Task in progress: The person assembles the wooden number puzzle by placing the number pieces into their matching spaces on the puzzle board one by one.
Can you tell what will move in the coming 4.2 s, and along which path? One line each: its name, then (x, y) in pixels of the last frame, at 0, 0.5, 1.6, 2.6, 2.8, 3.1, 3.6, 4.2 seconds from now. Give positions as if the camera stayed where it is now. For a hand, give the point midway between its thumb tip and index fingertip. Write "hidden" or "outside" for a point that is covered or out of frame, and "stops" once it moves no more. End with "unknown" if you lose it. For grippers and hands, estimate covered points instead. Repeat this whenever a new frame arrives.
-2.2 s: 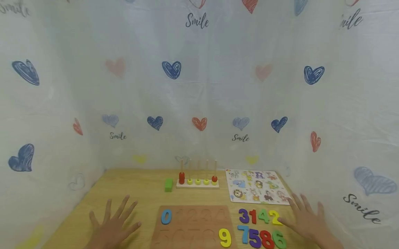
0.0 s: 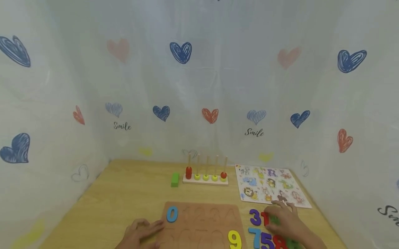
red number 1 piece: (266, 219) (268, 216) (258, 214) (246, 214) (244, 214) (241, 214) (234, 213) (226, 214)
right hand: (264, 224) (266, 221) (257, 216) (244, 217) (242, 217) (238, 218) (231, 218) (223, 218)

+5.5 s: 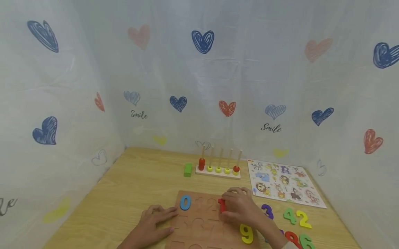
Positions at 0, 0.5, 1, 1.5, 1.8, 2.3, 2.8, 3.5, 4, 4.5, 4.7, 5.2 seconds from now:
red number 1 piece: (223, 205) (217, 204) (212, 204) (205, 204) (203, 204) (200, 204) stops
right hand: (219, 210) (213, 209) (207, 209) (202, 208) (200, 208) (196, 209) (196, 208) (213, 210) (232, 213) (249, 216) (256, 217) (272, 219)

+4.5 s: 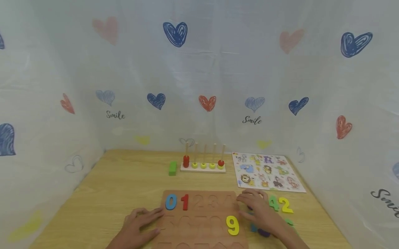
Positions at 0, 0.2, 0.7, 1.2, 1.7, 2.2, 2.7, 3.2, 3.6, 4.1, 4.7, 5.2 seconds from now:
yellow number 2 piece: (286, 205) (286, 205) (286, 205) (286, 205) (286, 205) (287, 204) (286, 204) (284, 204) (279, 203) (273, 202) (263, 202) (254, 203)
right hand: (235, 209) (241, 210) (256, 209) (268, 209) (277, 208) (284, 208) (284, 210) (283, 209) (279, 209) (272, 207) (263, 206) (253, 207)

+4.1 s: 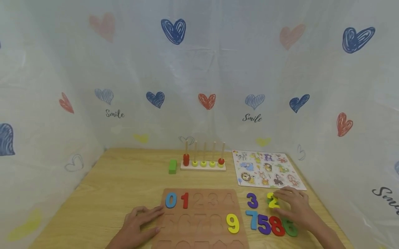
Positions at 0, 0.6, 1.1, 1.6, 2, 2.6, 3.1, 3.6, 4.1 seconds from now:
yellow number 2 piece: (273, 201) (263, 201) (253, 202) (247, 201) (241, 199) (232, 200) (227, 199) (222, 198) (218, 198)
right hand: (272, 205) (262, 205) (253, 205) (246, 206) (239, 206) (231, 205) (225, 204) (220, 204) (217, 204)

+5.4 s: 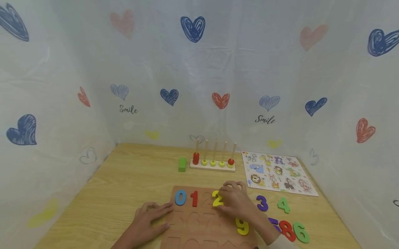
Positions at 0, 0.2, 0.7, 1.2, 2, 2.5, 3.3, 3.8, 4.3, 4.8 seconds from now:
yellow number 2 piece: (218, 199) (215, 199) (210, 199) stops
right hand: (214, 205) (212, 205) (207, 206) (205, 205) (220, 205) (228, 207) (238, 207) (248, 205) (256, 206) (260, 206)

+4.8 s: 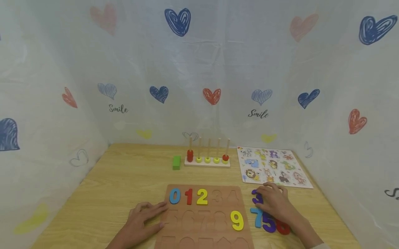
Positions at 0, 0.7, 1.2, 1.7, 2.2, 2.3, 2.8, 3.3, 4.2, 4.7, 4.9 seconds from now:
purple number 3 piece: (257, 197) (252, 197) (245, 197) (238, 196) (232, 196) (231, 196) (225, 195) (221, 194) (217, 196) stops
right hand: (254, 201) (250, 201) (243, 201) (235, 201) (229, 202) (227, 202) (222, 200) (217, 200) (214, 201) (219, 202) (227, 203)

